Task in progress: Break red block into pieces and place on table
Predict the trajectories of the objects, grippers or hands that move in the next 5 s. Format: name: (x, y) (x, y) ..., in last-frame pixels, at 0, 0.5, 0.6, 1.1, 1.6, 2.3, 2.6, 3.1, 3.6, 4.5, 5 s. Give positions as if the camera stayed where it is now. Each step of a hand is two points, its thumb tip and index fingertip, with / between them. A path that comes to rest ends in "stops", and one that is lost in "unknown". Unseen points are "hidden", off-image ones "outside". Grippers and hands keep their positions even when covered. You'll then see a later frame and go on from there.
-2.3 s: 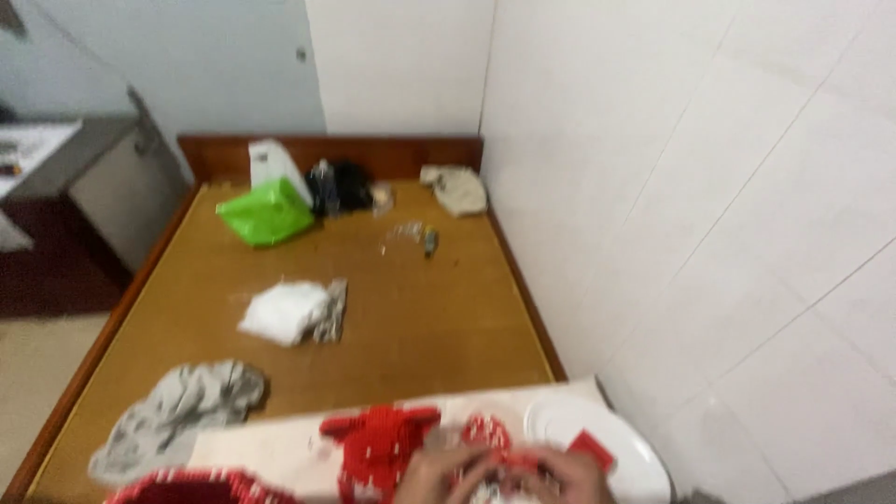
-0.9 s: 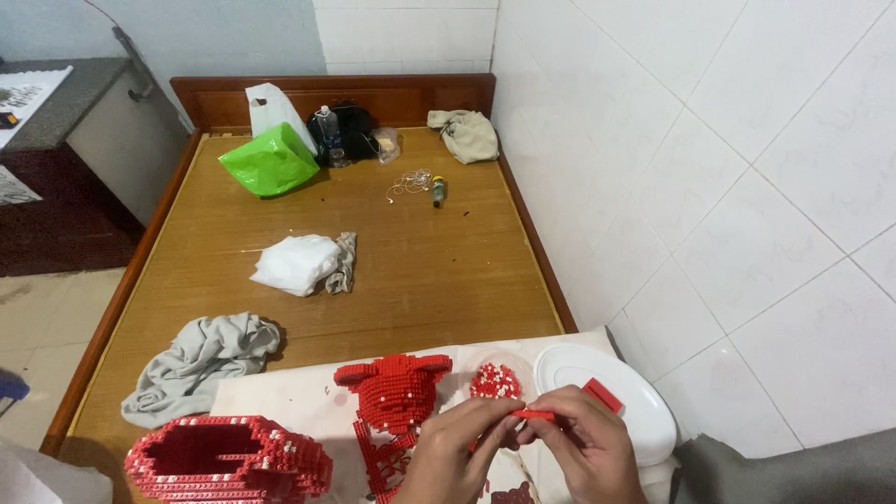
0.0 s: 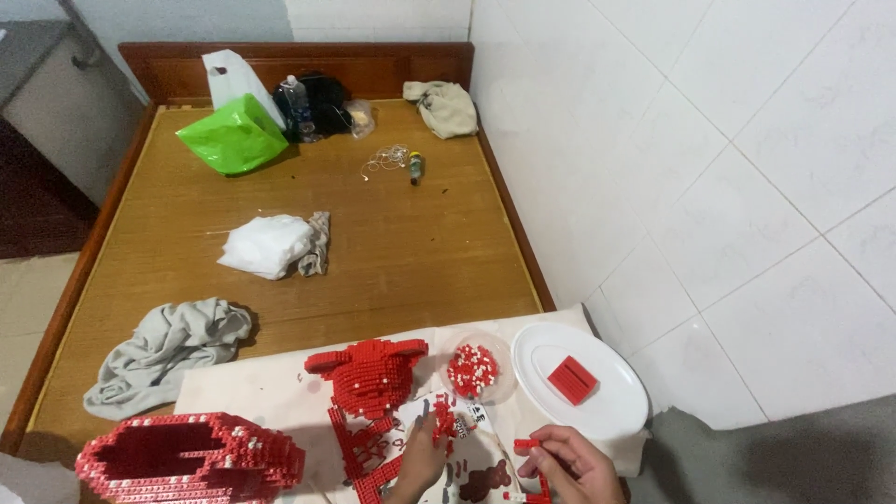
small red and white brick section: (532, 462) (505, 416) (499, 416) (513, 448) (518, 460) (490, 446) (494, 447) (512, 465) (542, 462) (514, 456) (536, 469)
left hand: (443, 434)/(438, 409) (490, 423)/(501, 412) (482, 420)/(491, 411) (449, 420)/(453, 413) (441, 433)/(439, 421) (476, 445)/(485, 436) (481, 445)/(492, 437) (495, 459)/(506, 450) (459, 434)/(464, 432) (495, 452)/(505, 445) (464, 438)/(469, 435)
right hand: (532, 451)/(528, 445) (515, 417)/(510, 412) (506, 420)/(501, 414) (514, 437)/(505, 421) (523, 454)/(515, 436) (498, 453)/(489, 443) (505, 456)/(495, 448) (517, 473)/(507, 465) (544, 454)/(531, 442) (516, 466)/(509, 450) (533, 472)/(524, 460)

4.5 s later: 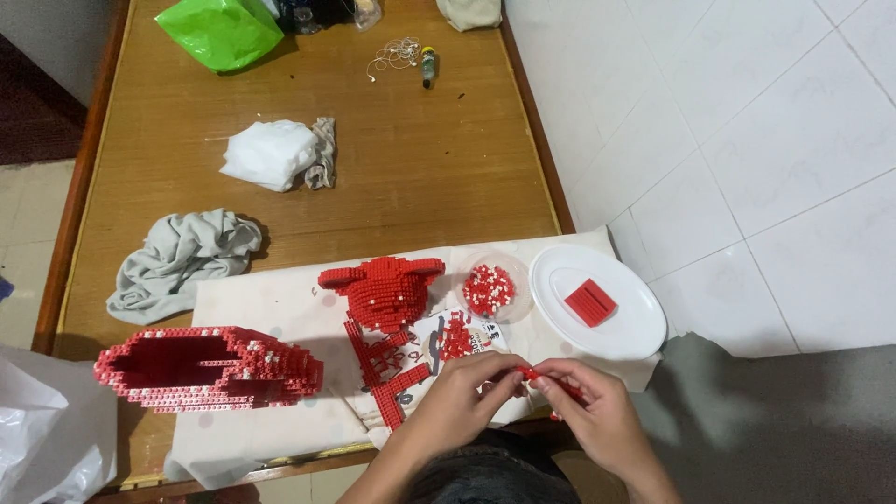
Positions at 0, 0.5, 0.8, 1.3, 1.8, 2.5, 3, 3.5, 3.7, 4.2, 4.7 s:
small red and white brick section: (539, 379) (558, 391) (560, 382) (558, 388) (547, 398) (551, 381) (544, 386) (553, 386) (551, 385) (554, 392) (561, 396)
left hand: (521, 377)/(532, 370) (482, 357)/(488, 354) (458, 359)/(453, 349) (533, 378)/(546, 372) (504, 364)/(513, 356) (520, 361)/(535, 359) (527, 381)/(537, 381) (529, 387)/(541, 376) (528, 387)/(541, 371) (532, 394)/(546, 380) (509, 359)/(519, 349)
right hand: (539, 388)/(532, 372) (556, 394)/(546, 382) (562, 394)/(548, 370) (555, 392)/(547, 380) (537, 403)/(527, 392) (548, 387)/(547, 379) (548, 396)/(539, 388) (552, 396)/(543, 383) (549, 394)/(537, 383) (556, 402)/(544, 386) (554, 404)/(543, 390)

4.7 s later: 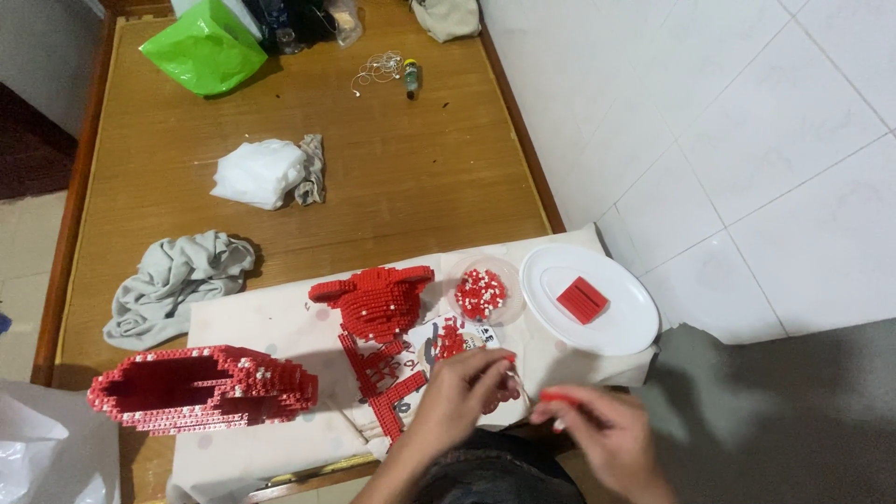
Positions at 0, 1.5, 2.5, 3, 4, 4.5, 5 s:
small red and white brick section: (557, 400) (538, 382) (553, 392) (552, 381) (535, 377) (527, 398) (553, 383)
left hand: (505, 367)/(514, 355) (526, 390)/(535, 379) (465, 362)/(467, 357) (526, 369)/(537, 359) (526, 383)/(536, 378) (523, 377)/(531, 378) (461, 366)/(459, 357)
right hand: (550, 409)/(540, 395) (541, 388)/(529, 379) (554, 391)/(542, 384) (555, 389)/(545, 355) (539, 387)/(536, 388) (532, 405)/(531, 404) (561, 394)/(547, 374)

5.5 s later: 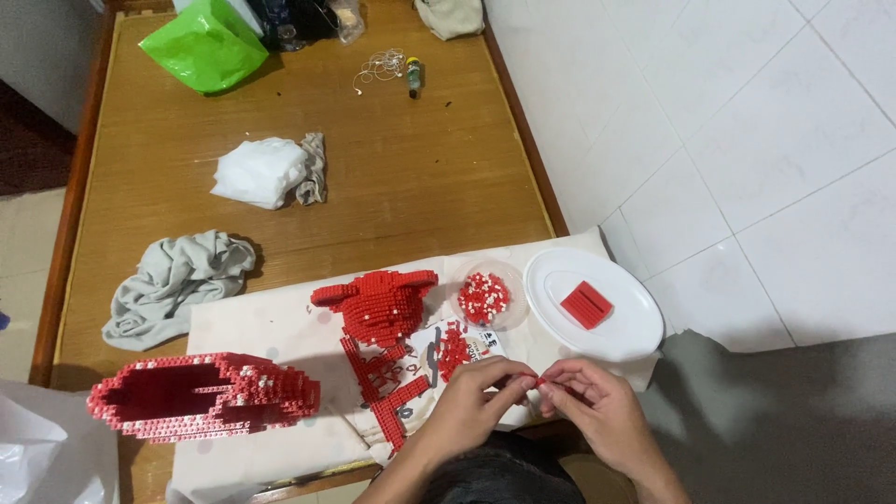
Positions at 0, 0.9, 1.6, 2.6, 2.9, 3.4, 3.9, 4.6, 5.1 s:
small red and white brick section: (542, 382) (544, 388) (539, 408) (541, 386) (535, 388) (526, 401) (558, 388) (536, 400) (552, 393)
left hand: (531, 383)/(538, 380) (530, 389)/(539, 386) (513, 377)/(522, 371) (531, 387)/(541, 380) (528, 390)/(538, 383) (509, 357)/(515, 355) (514, 344)/(524, 341) (533, 382)/(541, 380) (495, 325)/(495, 332)
right hand: (546, 393)/(544, 380) (549, 401)/(541, 387) (537, 414)/(531, 414) (548, 395)/(542, 388) (544, 400)/(536, 394) (529, 412)/(523, 402) (562, 398)/(556, 386) (542, 408)/(536, 402) (560, 402)/(551, 388)

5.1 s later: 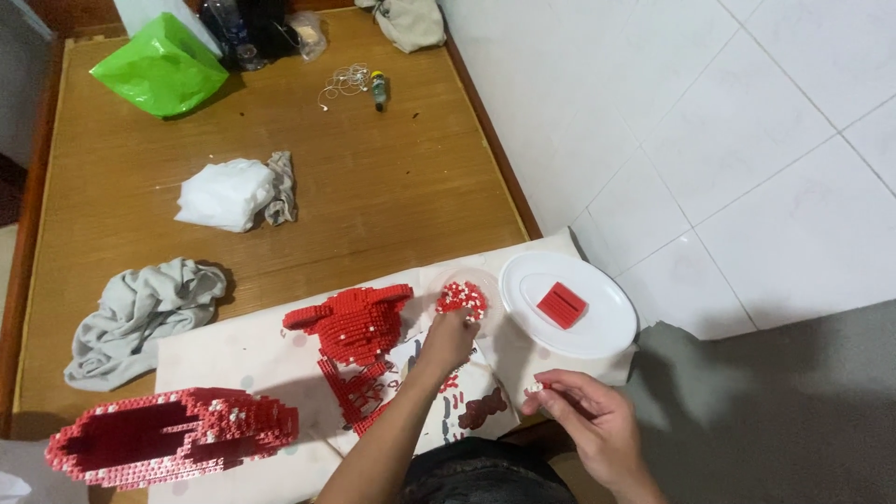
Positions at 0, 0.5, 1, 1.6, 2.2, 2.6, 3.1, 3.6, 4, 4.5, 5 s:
left hand: (476, 328)/(477, 334) (502, 349)/(511, 341) (519, 391)/(527, 384) (538, 403)/(543, 400) (489, 334)/(484, 311) (532, 385)/(542, 384) (528, 392)/(534, 386) (527, 394)/(539, 387) (525, 393)/(539, 381) (483, 371)/(487, 375) (445, 357)/(442, 348)
right hand: (543, 397)/(534, 384) (544, 387)/(534, 372) (534, 396)/(525, 384) (545, 424)/(538, 421) (545, 412)/(538, 402) (547, 395)/(543, 388) (539, 398)/(535, 390) (542, 396)/(538, 391) (543, 395)/(541, 390) (527, 403)/(521, 393) (514, 390)/(512, 383)

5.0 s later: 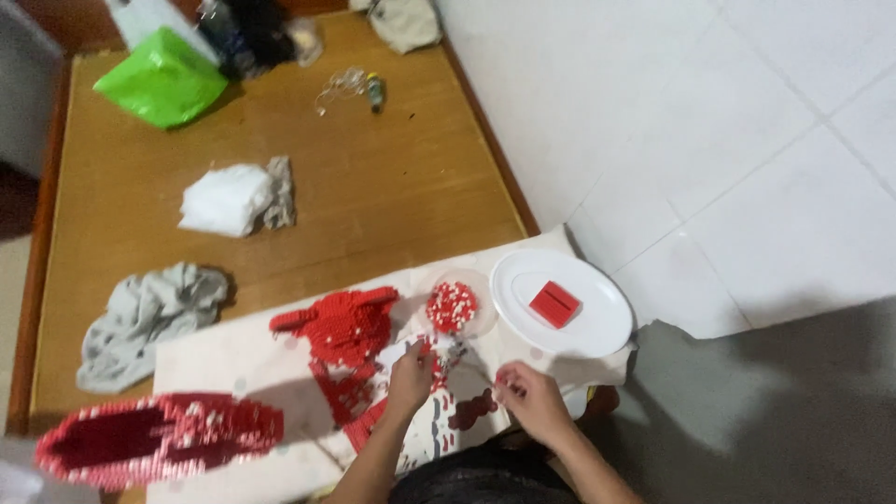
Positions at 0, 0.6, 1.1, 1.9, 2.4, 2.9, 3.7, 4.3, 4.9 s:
flat red brick frame with prongs: (347, 409) (347, 409) (347, 409) (363, 378) (361, 385) (398, 379) (590, 435) (573, 403) (544, 393)
left hand: (429, 354)/(428, 346) outside outside (400, 409)/(380, 424) (386, 418)/(380, 425) (435, 426)/(429, 416) (379, 394)/(389, 386) (404, 420)/(413, 386) (365, 408)/(353, 401)
right hand: (495, 388)/(493, 381) (462, 328)/(463, 326) (442, 374)/(440, 353) (458, 373)/(461, 354) (437, 387)/(429, 375) (456, 405)/(431, 393) (628, 491)/(617, 481) (614, 451)/(599, 448) (577, 426)/(575, 434)

